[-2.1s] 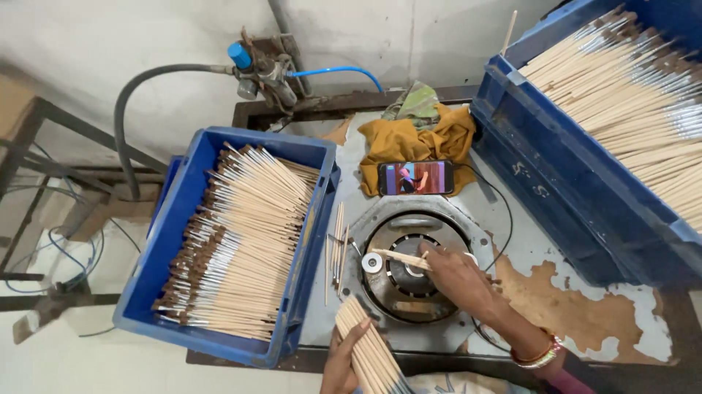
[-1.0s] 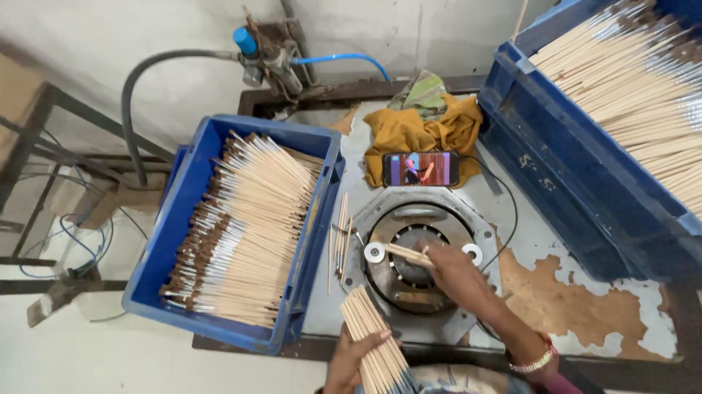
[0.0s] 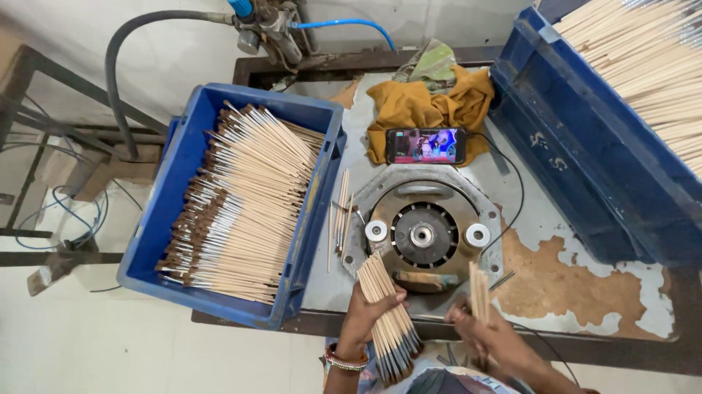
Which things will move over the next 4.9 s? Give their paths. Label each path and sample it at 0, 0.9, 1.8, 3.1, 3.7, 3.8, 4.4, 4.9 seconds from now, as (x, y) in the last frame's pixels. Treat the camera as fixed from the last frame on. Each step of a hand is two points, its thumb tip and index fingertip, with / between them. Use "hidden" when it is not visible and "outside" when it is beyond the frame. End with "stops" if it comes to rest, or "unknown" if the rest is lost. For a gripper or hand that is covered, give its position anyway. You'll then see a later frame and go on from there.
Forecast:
large bundle of wooden paintbrushes: (388, 317) (354, 338) (366, 339) (371, 325) (368, 327) (369, 323) (375, 329) (380, 325)
small bunch of wooden paintbrushes: (479, 306) (458, 321) (433, 242) (427, 274) (431, 242) (430, 241) (435, 247) (423, 297)
left hand: (399, 295)/(392, 283) (356, 310)/(346, 297) (367, 308)/(362, 298) (384, 312)/(374, 295) (373, 309)/(364, 300) (375, 309)/(367, 299) (365, 297)/(368, 291) (397, 312)/(390, 292)
right hand: (455, 307)/(451, 313) (459, 333)/(458, 314) (442, 244)/(439, 236) (422, 270)/(413, 255) (432, 240)/(422, 227) (429, 246)/(421, 233) (438, 242)/(431, 229) (425, 291)/(414, 276)

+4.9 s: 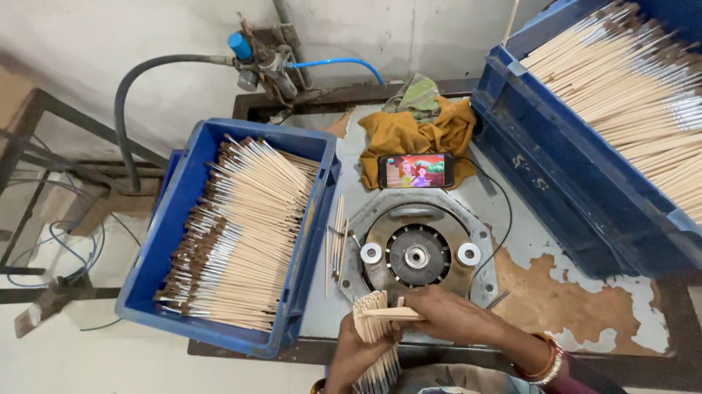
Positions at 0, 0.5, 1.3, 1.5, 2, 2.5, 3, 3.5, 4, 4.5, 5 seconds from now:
large bundle of wooden paintbrushes: (376, 344) (365, 335) (374, 345) (368, 340) (366, 340) (372, 344) (376, 342) (366, 341) (381, 343) (365, 328) (365, 338)
small bunch of wooden paintbrushes: (417, 314) (461, 268) (434, 302) (448, 259) (428, 275) (434, 262) (418, 319) (429, 262) (423, 310) (483, 278) (424, 258)
left hand: (393, 330)/(386, 310) (372, 319)/(368, 310) (394, 343)/(382, 316) (374, 315)/(370, 312) (379, 330)/(372, 316) (365, 314)/(368, 312) (393, 335)/(385, 315) (371, 328)/(367, 317) (402, 339)/(395, 307) (381, 315)/(376, 309) (374, 327)/(369, 317)
right hand: (419, 308)/(408, 293) (456, 274)/(444, 255) (419, 311)/(414, 299) (438, 265)/(433, 249) (419, 275)/(416, 257) (434, 259)/(427, 246) (415, 306)/(408, 290) (429, 264)/(418, 244) (411, 325)/(409, 308) (442, 292)/(440, 273) (424, 268)/(415, 255)

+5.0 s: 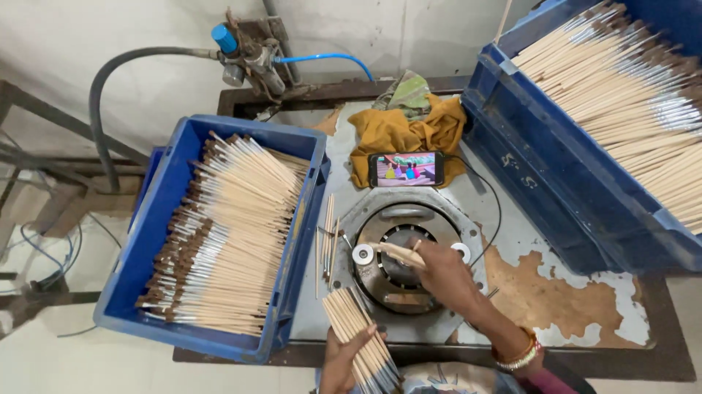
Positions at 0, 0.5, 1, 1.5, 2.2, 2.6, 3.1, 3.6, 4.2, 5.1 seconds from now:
large bundle of wooden paintbrushes: (360, 341) (369, 342) (364, 341) (365, 342) (367, 339) (362, 331) (363, 341) (370, 333) (375, 339) (374, 349)
small bunch of wooden paintbrushes: (419, 260) (429, 268) (405, 310) (427, 261) (441, 259) (441, 266) (428, 263) (453, 258) (414, 306) (414, 326)
left hand: (369, 330)/(364, 320) (375, 326)/(371, 319) (381, 330)/(372, 316) (364, 318)/(359, 311) (373, 317)/(370, 311) (365, 318)/(361, 310) (370, 332)/(365, 322) (378, 319)/(372, 312) (389, 336)/(382, 313) (388, 341)/(381, 319)
right hand: (419, 270)/(410, 257) (435, 274)/(423, 251) (406, 304)/(404, 285) (426, 262)/(419, 246) (437, 269)/(435, 253) (434, 270)/(427, 251) (424, 267)/(416, 249) (432, 272)/(426, 259) (408, 302)/(409, 284) (409, 313)/(402, 295)

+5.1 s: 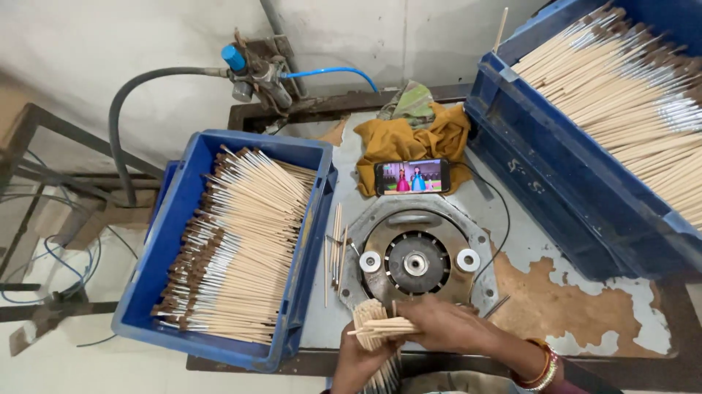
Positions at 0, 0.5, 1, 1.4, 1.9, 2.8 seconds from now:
large bundle of wooden paintbrushes: (376, 348) (373, 343) (386, 350) (392, 349) (392, 350) (370, 344)
small bunch of wooden paintbrushes: (415, 325) (428, 266) (429, 287) (428, 291) (433, 292) (517, 330)
left hand: (391, 340)/(384, 318) (375, 326)/(371, 317) (392, 328)/(386, 317) (405, 331)/(394, 316) (405, 331)/(394, 315) (374, 328)/(368, 310)
right hand: (409, 312)/(403, 294) (429, 267)/(419, 251) (408, 295)/(413, 295) (411, 285)/(406, 277) (415, 290)/(413, 280) (495, 338)/(495, 322)

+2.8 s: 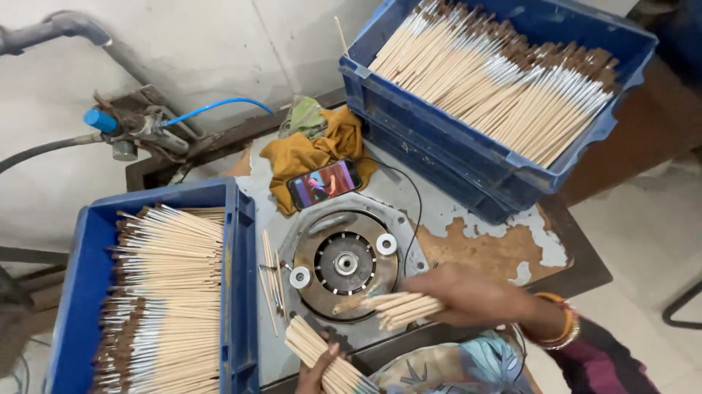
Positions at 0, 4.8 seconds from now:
large bundle of wooden paintbrushes: (331, 363) (117, 360)
left hand: (331, 347)/(322, 331) (70, 354)/(79, 345)
right hand: (413, 319)/(412, 303) (512, 178)/(514, 169)

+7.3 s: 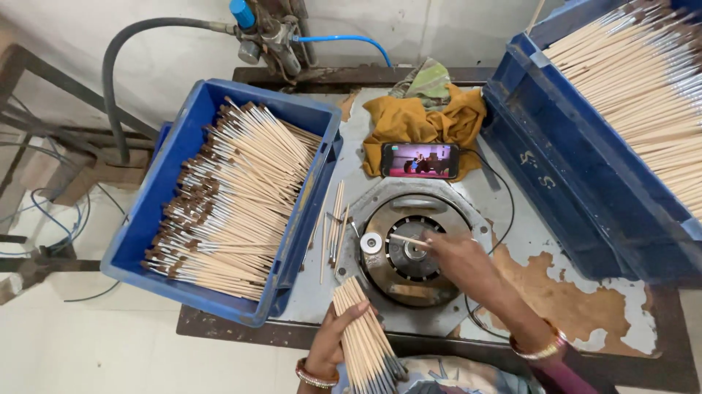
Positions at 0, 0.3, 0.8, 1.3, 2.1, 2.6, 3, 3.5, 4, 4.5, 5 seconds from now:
small bunch of wooden paintbrushes: (426, 244) (424, 246) (470, 253) (433, 248) (425, 249) (429, 247) (427, 257) (430, 252) (405, 311) (425, 251) (450, 271)
left hand: (366, 309)/(359, 296) (367, 318)/(357, 302) (376, 309)/(365, 291) (377, 312)/(368, 297) (372, 317)/(365, 306) (372, 308)/(369, 297) (374, 315)/(365, 300) (377, 316)/(370, 302) (395, 323)/(381, 295) (369, 323)/(363, 309) (390, 324)/(383, 296)
right hand: (449, 246)/(438, 231) (425, 249)/(422, 237) (439, 277)/(429, 268) (419, 258)/(414, 245) (430, 256)/(417, 246) (447, 248)/(446, 234) (422, 260)/(418, 253) (438, 250)/(428, 235) (403, 308)/(401, 290) (433, 255)/(422, 235) (432, 296)/(417, 276)

